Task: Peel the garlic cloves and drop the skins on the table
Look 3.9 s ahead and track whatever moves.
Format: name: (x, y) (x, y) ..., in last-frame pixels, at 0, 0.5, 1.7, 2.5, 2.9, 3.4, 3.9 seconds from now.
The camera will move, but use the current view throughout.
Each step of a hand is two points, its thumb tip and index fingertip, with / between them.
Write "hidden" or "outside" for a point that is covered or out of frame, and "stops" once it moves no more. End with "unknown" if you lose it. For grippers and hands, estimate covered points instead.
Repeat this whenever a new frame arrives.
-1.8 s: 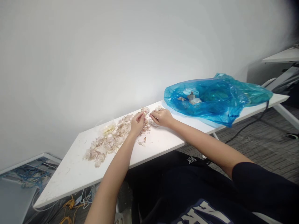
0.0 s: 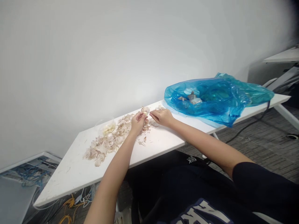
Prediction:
pale garlic clove: (145, 114) (145, 115) (140, 116) (143, 119) (141, 120) (142, 119) (143, 119)
left hand: (146, 114)/(146, 113) (147, 115)/(146, 114) (141, 116)/(142, 116) (144, 118)/(143, 119) (142, 120)/(141, 120) (142, 120)/(143, 119) (144, 120)/(145, 119)
right hand: (151, 115)/(152, 115) (151, 115)/(151, 115) (147, 115)/(149, 118) (148, 119)/(145, 118) (149, 118)/(147, 118) stops

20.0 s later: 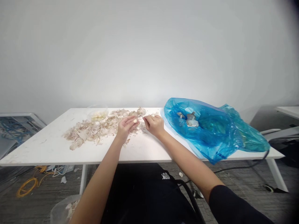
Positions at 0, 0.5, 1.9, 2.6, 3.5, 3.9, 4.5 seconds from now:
left hand: (135, 121)/(135, 117) (133, 117)/(134, 119) (133, 120)/(129, 117) (139, 125)/(135, 122) (139, 125)/(133, 123) (139, 125)/(134, 121) (137, 123)/(134, 118)
right hand: (144, 118)/(146, 121) (144, 118)/(146, 121) (142, 120)/(143, 119) (139, 124)/(139, 123) (142, 121)/(144, 123) (141, 121)/(142, 122) (141, 122)/(140, 121)

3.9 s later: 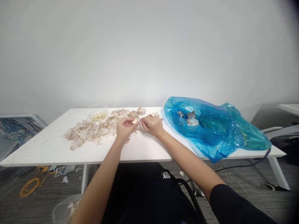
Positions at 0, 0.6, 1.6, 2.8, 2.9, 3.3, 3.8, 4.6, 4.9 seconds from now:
pale garlic clove: (135, 121) (134, 120) (134, 120) (133, 119) (133, 119) (134, 120) (126, 117) (87, 111) hidden
small thin knife: (140, 119) (139, 120) (139, 120) (139, 119) (139, 119) (140, 118) (141, 119) (154, 116) (156, 115)
left hand: (139, 124)/(134, 121) (137, 123)/(134, 118) (137, 123)/(134, 118) (136, 122)/(134, 115) (136, 122)/(134, 115) (136, 122)/(134, 115) (129, 118)/(124, 112) (93, 111)/(91, 109) (95, 112)/(92, 106)
right hand: (141, 120)/(143, 122) (141, 121)/(140, 121) (141, 121)/(140, 121) (140, 121)/(140, 120) (141, 121)/(141, 121) (142, 120)/(142, 121) (143, 119)/(144, 121) (154, 116)/(155, 119) (157, 115)/(157, 117)

